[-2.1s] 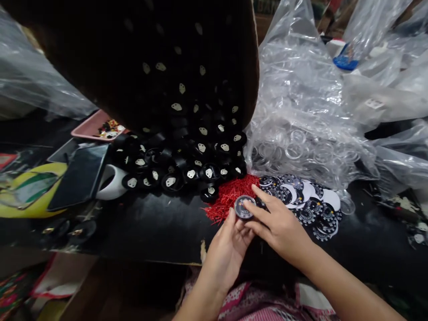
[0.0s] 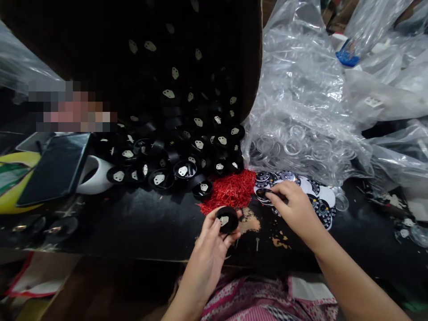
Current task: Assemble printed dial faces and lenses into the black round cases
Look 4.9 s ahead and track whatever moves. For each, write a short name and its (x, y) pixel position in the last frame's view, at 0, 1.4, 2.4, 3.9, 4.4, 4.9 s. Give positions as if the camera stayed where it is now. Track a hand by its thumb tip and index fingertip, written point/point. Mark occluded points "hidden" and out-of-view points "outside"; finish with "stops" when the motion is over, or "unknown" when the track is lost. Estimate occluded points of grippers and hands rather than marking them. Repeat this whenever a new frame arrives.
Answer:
black round case: (227, 220) (254, 210) (229, 230) (234, 221) (234, 217) (241, 215)
printed dial face: (263, 194) (257, 211) (231, 231) hidden (235, 219) (237, 219)
left hand: (219, 215)/(224, 210) (250, 213)/(252, 199) (233, 233)/(231, 220) (237, 226)/(235, 215) (238, 223)/(236, 206) (240, 216)/(242, 213)
right hand: (267, 193)/(270, 198) (259, 206)/(265, 209) (252, 224)/(249, 226) (245, 224)/(248, 237) (245, 221)/(241, 221) (245, 217)/(245, 222)

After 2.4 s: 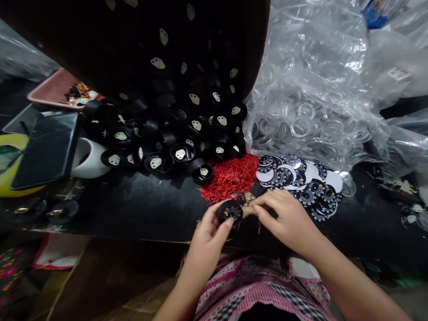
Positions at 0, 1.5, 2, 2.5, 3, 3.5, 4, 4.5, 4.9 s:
black round case: (231, 214) (236, 205) (235, 202) (243, 200) (241, 201) (244, 203) (252, 196) (250, 209) (151, 271)
printed dial face: (232, 215) hidden (236, 203) (239, 203) (242, 203) (245, 203) (252, 196) hidden hidden
clear round lens: hidden hidden hidden hidden hidden (303, 156) (253, 194) hidden hidden
red gauge needle: hidden hidden (239, 203) (241, 203) (243, 203) (244, 203) (251, 196) hidden hidden
left hand: (235, 217)/(233, 204) (239, 210)/(236, 199) (240, 207)/(237, 190) (242, 201)/(244, 197) (241, 200)/(244, 192) (235, 198)/(242, 190) (238, 189)/(249, 187) (261, 213)/(259, 196) (171, 253)/(168, 237)
right hand: (254, 208)/(251, 211) (247, 209)/(250, 221) (247, 206)/(243, 205) (247, 201)/(247, 207) (249, 201)/(249, 208) (288, 162)/(289, 156) (266, 187)/(256, 177) (255, 186)/(256, 206) (237, 199)/(232, 202)

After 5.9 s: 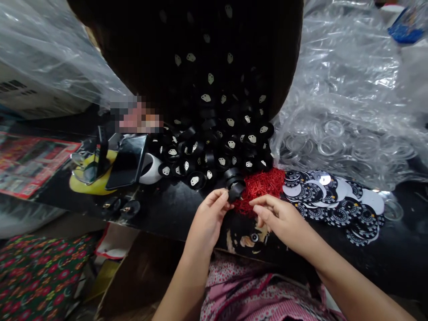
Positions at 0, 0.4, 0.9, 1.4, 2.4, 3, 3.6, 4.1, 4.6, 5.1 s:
black round case: (245, 203) (256, 218) (256, 217) (258, 214) (273, 212) (271, 228) (269, 230) (250, 215) (270, 217) (270, 219)
printed dial face: hidden hidden hidden (326, 174) (277, 212) (272, 230) (269, 231) (251, 215) (270, 218) (272, 221)
left hand: (228, 192)/(229, 196) (257, 220)/(256, 205) (250, 209)/(256, 208) (248, 204)/(259, 200) (269, 212)/(269, 199) (275, 230)/(272, 216) (265, 229)/(265, 217) (255, 217)/(248, 199) (272, 221)/(268, 210) (271, 223)/(270, 209)
right hand: (252, 206)/(248, 205) (256, 220)/(259, 216) (292, 177)/(294, 173) (323, 173)/(320, 174) (280, 205)/(283, 206) (302, 229)/(295, 226) (291, 224)/(291, 229) (280, 223)/(281, 228) (279, 221)/(280, 229) (279, 226)/(288, 238)

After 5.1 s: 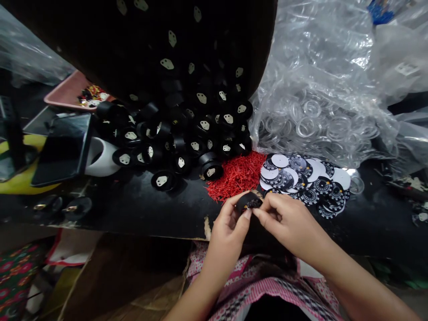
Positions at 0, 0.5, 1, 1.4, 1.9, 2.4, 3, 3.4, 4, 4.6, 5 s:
black round case: (248, 204) (248, 202) (254, 203) (250, 197) (250, 198) (254, 207) (139, 259) hidden hidden hidden hidden
black round case: (163, 180) (163, 180) (163, 180) (163, 180) (163, 180) (163, 180) (163, 180) (158, 180) (235, 200) (252, 201) (254, 204)
printed dial face: (249, 206) (252, 204) (254, 203) (250, 197) (250, 198) hidden hidden hidden hidden hidden hidden
printed dial face: hidden hidden hidden hidden hidden hidden hidden (280, 178) (262, 199) (256, 202) (256, 208)
clear round lens: hidden hidden hidden (321, 134) (331, 142) (257, 205) hidden hidden hidden hidden hidden
left hand: (249, 209)/(248, 195) (245, 200)/(248, 194) (247, 199)/(253, 196) (241, 193)/(250, 189) (238, 191)/(252, 190) (256, 209)/(255, 193) (155, 240)/(148, 220) (163, 179)/(148, 176) (218, 190)/(233, 184) (246, 203)/(246, 186) (255, 209)/(254, 192)
right hand: (257, 210)/(265, 222) (256, 200)/(254, 207) (291, 142)/(300, 125) (310, 132)/(311, 126) (317, 144)/(323, 138) (254, 192)/(252, 198) (225, 215)/(225, 223) (269, 176)/(269, 168) (262, 189)/(258, 189) (258, 194)/(258, 194) (257, 199)/(261, 195)

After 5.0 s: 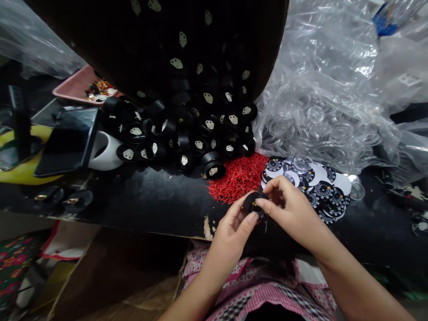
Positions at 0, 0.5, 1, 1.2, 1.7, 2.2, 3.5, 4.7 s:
black round case: (255, 205) (232, 214) (228, 205) (224, 205) (240, 203) (240, 207) (246, 204) hidden
printed dial face: (258, 210) (233, 214) (228, 205) (225, 205) (241, 203) hidden (247, 204) hidden
left hand: (257, 211)/(256, 194) (233, 213)/(232, 202) (228, 205)/(232, 201) (226, 204)/(231, 199) (240, 206)/(240, 193) (243, 213)/(241, 203) (246, 200)/(247, 191) (171, 218)/(174, 203)
right hand: (259, 200)/(263, 197) (256, 199)/(254, 201) (245, 204)/(247, 207) (246, 208)/(250, 209) (248, 208)/(249, 215) (250, 211)/(254, 223) (296, 153)/(296, 149) (223, 214)/(227, 224)

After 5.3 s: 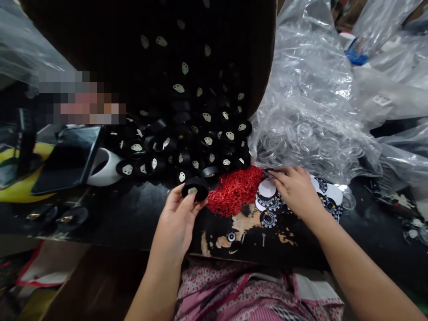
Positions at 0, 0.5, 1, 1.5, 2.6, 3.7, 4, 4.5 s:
black round case: (195, 190) (236, 210) (247, 217) (232, 224) (223, 216) (239, 219) (237, 220) (237, 215)
printed dial face: (272, 173) (259, 209) (251, 218) (232, 224) (224, 216) (241, 220) (240, 218) (239, 215)
left hand: (196, 190)/(192, 186) (229, 208)/(237, 199) (246, 222)/(247, 205) (234, 223)/(232, 212) (221, 214)/(223, 200) (244, 224)/(240, 214) (241, 227)/(239, 217) (241, 223)/(239, 204)
right hand: (272, 179)/(267, 173) (259, 204)/(250, 191) (252, 209)/(257, 209) (255, 207)/(251, 209) (246, 215)/(249, 221) (249, 221)/(252, 233) (249, 224)/(254, 238) (246, 221)/(242, 218)

